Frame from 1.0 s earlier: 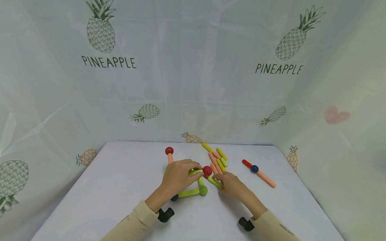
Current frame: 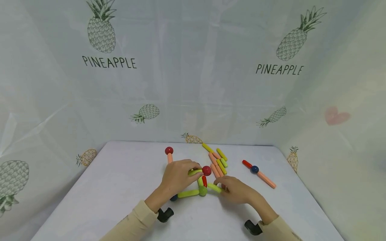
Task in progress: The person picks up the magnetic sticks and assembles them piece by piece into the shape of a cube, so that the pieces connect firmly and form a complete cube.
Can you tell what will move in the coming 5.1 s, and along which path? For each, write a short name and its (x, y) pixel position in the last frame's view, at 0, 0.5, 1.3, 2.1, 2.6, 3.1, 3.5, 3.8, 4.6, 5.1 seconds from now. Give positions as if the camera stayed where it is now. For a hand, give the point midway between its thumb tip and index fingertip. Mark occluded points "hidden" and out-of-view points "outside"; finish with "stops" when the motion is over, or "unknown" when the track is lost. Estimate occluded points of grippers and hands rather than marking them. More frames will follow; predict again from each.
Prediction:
long lime green stick: (216, 189) (209, 181) (204, 182) stops
short red stick: (204, 181) (204, 181) hidden hidden hidden (208, 185) (209, 183) (212, 186) (205, 190) (187, 186)
left hand: (202, 174) (201, 173) (201, 175) (178, 176) (174, 178) stops
right hand: (218, 192) (209, 187) (203, 185) (204, 186) (204, 186) (207, 186) (207, 188) (211, 189) (205, 194) (188, 189)

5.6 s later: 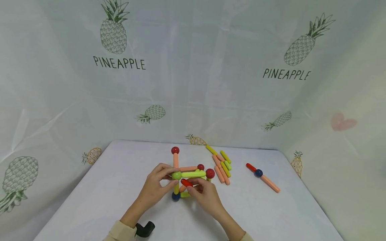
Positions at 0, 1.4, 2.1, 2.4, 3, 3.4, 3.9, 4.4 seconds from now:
long peach stick: (225, 176) (225, 176) (225, 176) (225, 176) (225, 186) (222, 198) (205, 192) (200, 190)
long peach stick: (220, 175) (220, 175) (220, 175) (220, 175) (212, 182) (211, 185) hidden hidden
long peach stick: (217, 161) (217, 161) (217, 161) (217, 161) (214, 176) stops
right hand: (187, 187) (187, 186) (223, 184) (226, 179) (225, 190) (226, 200) (207, 197) (202, 197)

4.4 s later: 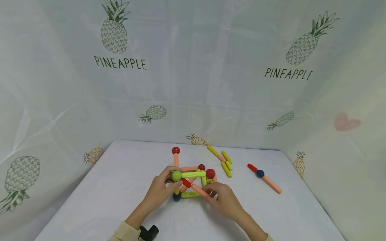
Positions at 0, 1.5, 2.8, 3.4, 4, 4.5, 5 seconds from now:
long peach stick: (200, 191) (212, 193) (199, 191) (198, 189) stops
right hand: (203, 197) (213, 197) (201, 196) (201, 194) (204, 192) (204, 186) (208, 175)

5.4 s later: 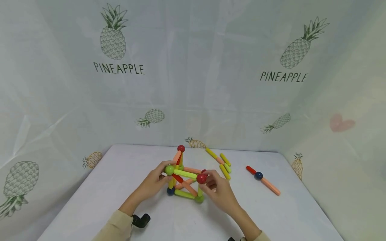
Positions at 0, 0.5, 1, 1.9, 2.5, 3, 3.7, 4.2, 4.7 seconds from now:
long lime green stick: (200, 189) (191, 190) (191, 191) (191, 193) (186, 194) (178, 190) stops
short red stick: (178, 178) (172, 173) hidden hidden hidden hidden (181, 163) stops
long peach stick: (189, 189) (182, 186) (182, 187) hidden hidden hidden (179, 180) stops
long peach stick: hidden hidden hidden (210, 189) (209, 197) (201, 211) (196, 213) (196, 211) (198, 185)
left hand: (173, 172) (168, 167) (187, 182) (190, 185) (187, 185) (176, 181) stops
right hand: (201, 183) (191, 184) (191, 184) (206, 176) (206, 185) (207, 198) (200, 210) (199, 215) (201, 191)

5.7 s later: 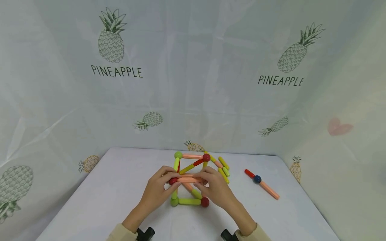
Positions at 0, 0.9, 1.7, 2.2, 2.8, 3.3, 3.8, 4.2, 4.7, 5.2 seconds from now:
dark blue magnetic ball: (257, 179) (257, 178) (244, 182) (243, 183) (208, 180) stops
short red stick: (249, 173) (250, 173) (238, 178) (232, 178) stops
left hand: (181, 184) (181, 183) (181, 183) (181, 183) (182, 183) (183, 182) (202, 184) stops
right hand: (193, 185) (259, 180) (245, 185) (241, 187) (207, 183) (206, 184) (207, 185) (211, 182) (215, 185) (215, 191)

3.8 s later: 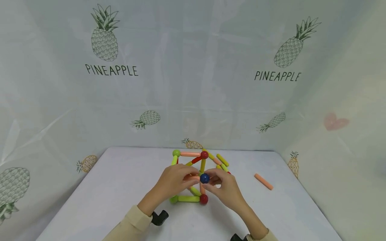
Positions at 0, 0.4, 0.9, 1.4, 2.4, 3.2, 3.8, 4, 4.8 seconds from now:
long peach stick: hidden hidden (213, 182) (213, 185) (206, 189) (205, 191) (210, 186) stops
dark blue magnetic ball: (204, 178) (205, 178) (204, 178) (204, 177) (205, 177) (206, 179) (212, 176) stops
left hand: (200, 182) (202, 182) (202, 181) (201, 180) (202, 181) (200, 181) (182, 182) stops
right hand: (204, 182) (209, 179) (213, 182) (213, 188) (206, 193) (206, 193) (212, 190) (217, 186) (230, 179)

